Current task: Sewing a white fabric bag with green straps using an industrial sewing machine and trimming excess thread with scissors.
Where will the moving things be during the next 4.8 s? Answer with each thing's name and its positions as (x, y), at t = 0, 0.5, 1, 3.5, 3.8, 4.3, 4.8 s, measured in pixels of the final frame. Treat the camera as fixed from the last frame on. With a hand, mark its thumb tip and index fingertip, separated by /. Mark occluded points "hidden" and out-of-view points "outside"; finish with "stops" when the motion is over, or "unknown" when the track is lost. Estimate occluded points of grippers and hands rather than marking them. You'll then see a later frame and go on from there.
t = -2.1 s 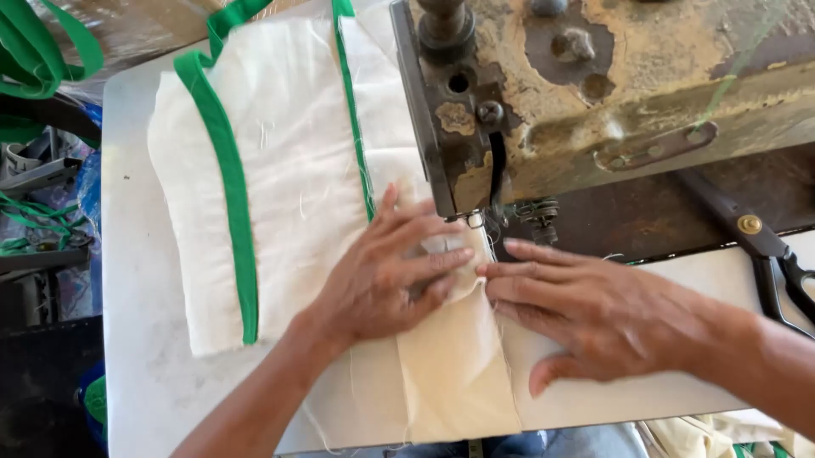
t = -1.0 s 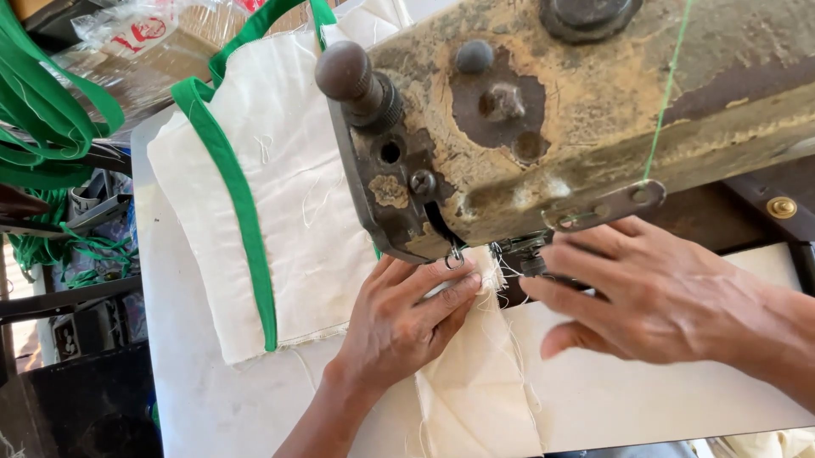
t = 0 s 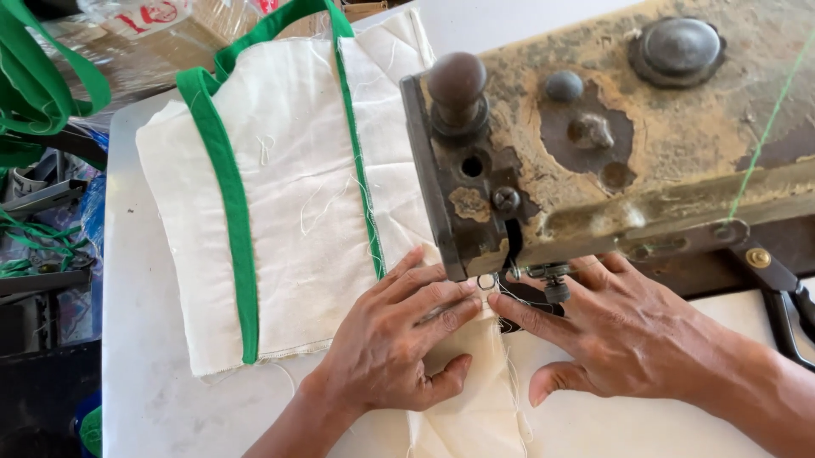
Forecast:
white fabric bag with green straps: (334, 226) (317, 200) (318, 195) (338, 398) (368, 413) (370, 431) outside
left hand: (471, 354)/(479, 305) (454, 308)/(464, 273) (443, 291)/(462, 264) outside outside (462, 447)/(452, 420) (377, 206)/(389, 216)
right hand: (531, 392)/(492, 296) (545, 353)/(525, 262) (547, 355)/(525, 255) outside/(576, 423) (572, 453)/(584, 457) outside outside

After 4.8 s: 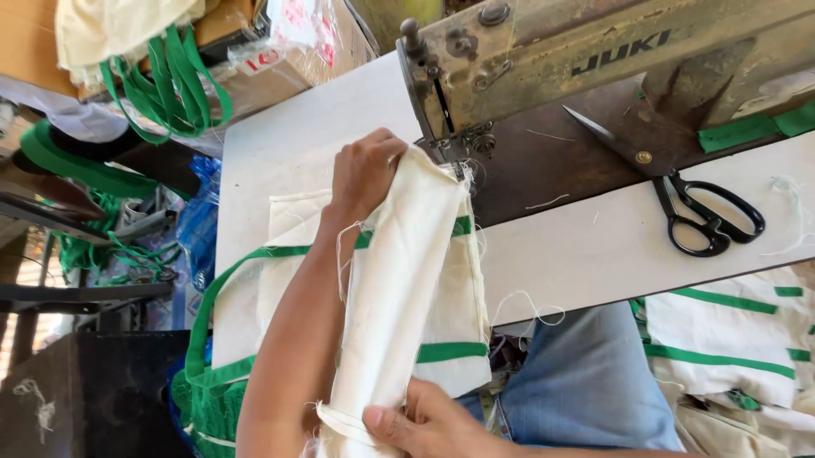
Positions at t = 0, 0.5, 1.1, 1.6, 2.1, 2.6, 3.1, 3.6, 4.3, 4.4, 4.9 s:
white fabric bag with green straps: (388, 293) (382, 296) (390, 304) (387, 303) (386, 307) (393, 306) (383, 310) (392, 306) (380, 293) (383, 289) (386, 286)
left hand: (397, 149)/(404, 156) (388, 171)/(404, 166) (386, 194)/(402, 181) (268, 296)/(266, 295) (276, 336)/(269, 342) (281, 335)/(257, 336) (280, 336)/(253, 335) (433, 181)/(439, 178) (395, 200)/(411, 164) (402, 201)/(416, 162) (415, 161)/(435, 173)
right hand: (379, 404)/(361, 381) (437, 412)/(458, 417) (476, 391)/(482, 400) (506, 367)/(502, 348) (513, 360)/(521, 348) (503, 366)/(509, 356) (500, 364)/(508, 358) (504, 362)/(510, 347) (500, 328)/(479, 314) (523, 304)/(496, 298) (496, 320)/(487, 319)

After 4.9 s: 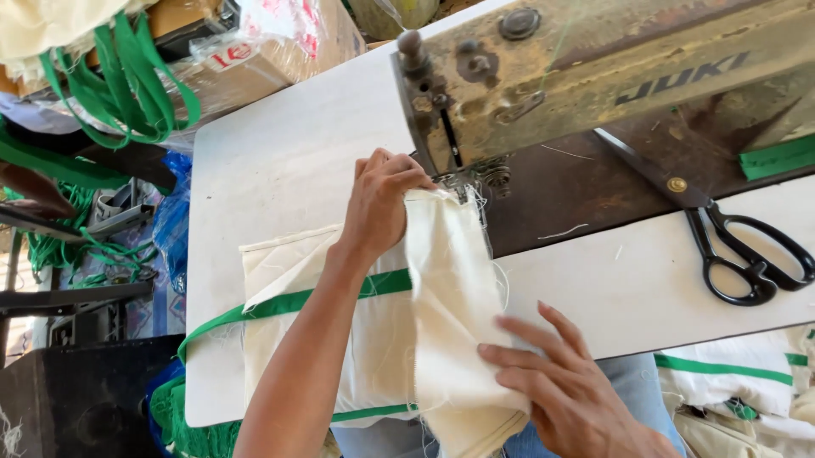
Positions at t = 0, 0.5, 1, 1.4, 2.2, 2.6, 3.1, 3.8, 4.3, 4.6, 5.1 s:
white fabric bag with green straps: (382, 333) (387, 332) (382, 325) (387, 322) (388, 318) (377, 318) (386, 317) (386, 312) (393, 327) (404, 332) (390, 333)
left hand: (413, 179)/(436, 194) (423, 183)/(428, 191) (417, 179)/(426, 191) (418, 179)/(429, 188) (448, 242)/(458, 219) (454, 248)/(452, 220) (456, 247)/(456, 223) (458, 251)/(464, 230) (475, 262)/(468, 229) (473, 267)/(469, 224) (471, 267)/(465, 223)
right hand: (512, 384)/(501, 382) (484, 392)/(485, 385) (472, 399)/(468, 385) (482, 386)/(480, 378) (492, 276)/(485, 253) (496, 240)/(492, 192) (485, 252)/(484, 232) (526, 360)/(531, 362) (511, 392)/(517, 377) (512, 429)/(526, 445) (513, 445)/(524, 452)

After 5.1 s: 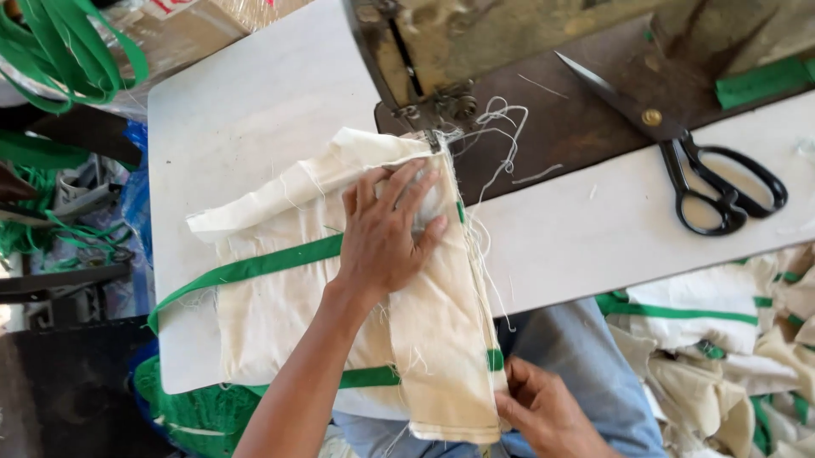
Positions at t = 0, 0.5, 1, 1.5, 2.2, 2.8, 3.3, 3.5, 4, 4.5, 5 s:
white fabric bag with green straps: (363, 293) (352, 276) (360, 277) (357, 271) (370, 274) (353, 281) (350, 279) (348, 284) (337, 247) (338, 237) (333, 213)
left hand: (441, 219)/(434, 174) (435, 205)/(425, 161) (449, 260)/(431, 210) (484, 391)/(482, 384) (505, 406)/(508, 411) (444, 249)/(440, 196) (443, 252)/(444, 200) (449, 255)/(443, 197) (436, 215)/(429, 160) (440, 242)/(448, 200) (432, 213)/(444, 172)

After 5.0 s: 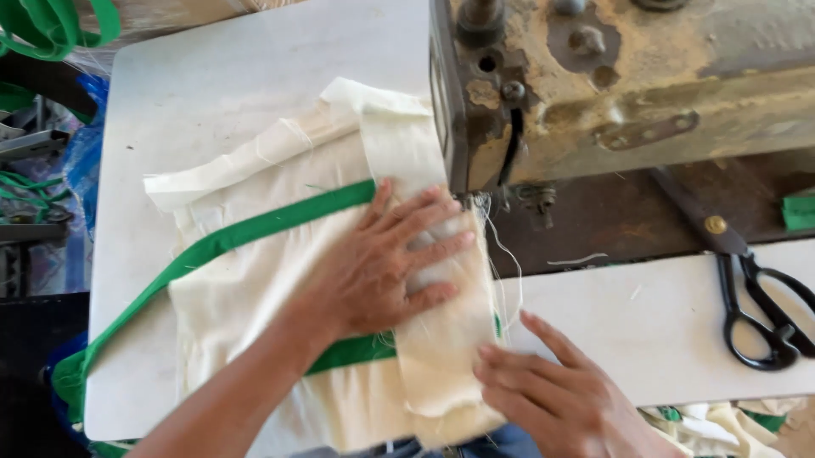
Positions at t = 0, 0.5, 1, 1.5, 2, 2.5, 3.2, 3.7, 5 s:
white fabric bag with green straps: (337, 267) (344, 277) (345, 271) (343, 270) (334, 250) (337, 221) (333, 190) (346, 191) (351, 199)
left hand: (457, 288)/(474, 234) (159, 338)/(100, 317) (99, 410)/(111, 414) (330, 314)/(324, 275) (472, 320)/(479, 274) (468, 287)/(475, 245) (450, 235)/(463, 214) (494, 361)/(465, 300) (455, 414)/(466, 305)
right hand: (497, 402)/(483, 390) (540, 377)/(501, 384) (533, 357)/(503, 365) (509, 399)/(491, 392) (502, 381)/(479, 368) (499, 341)/(479, 329) (489, 279)/(473, 280) (501, 333)/(493, 240) (486, 397)/(525, 356)

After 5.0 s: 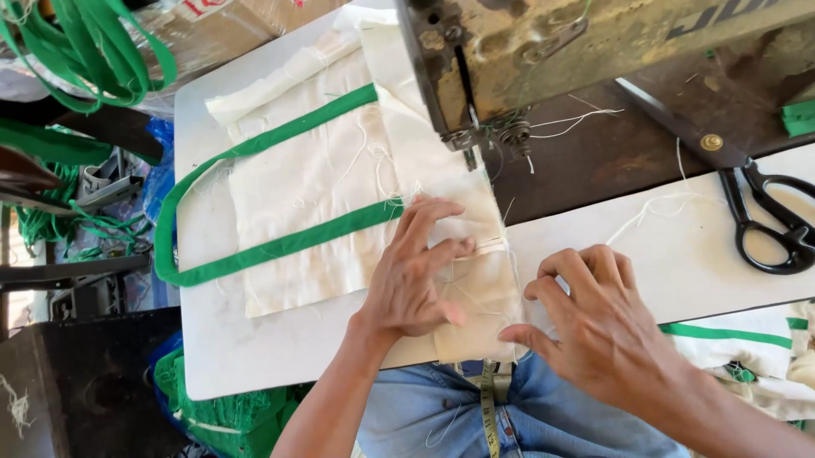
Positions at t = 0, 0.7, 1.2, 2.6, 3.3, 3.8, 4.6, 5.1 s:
white fabric bag with green straps: (359, 165) (338, 191) (362, 197) (362, 181) (380, 187) (370, 180) (361, 181) (363, 179)
left hand: (459, 325)/(472, 250) (381, 249)/(458, 209) (467, 299)/(485, 253) (494, 274)/(485, 239) (490, 293)/(482, 291) (439, 256)/(444, 271) (475, 272)/(465, 245) (472, 247)/(449, 220)
right hand: (504, 334)/(534, 294) (431, 421)/(431, 328) (504, 371)/(509, 329) (721, 401)/(741, 394) (545, 277)/(539, 253) (500, 250)/(514, 225) (486, 262)/(502, 236) (493, 245)/(505, 230)

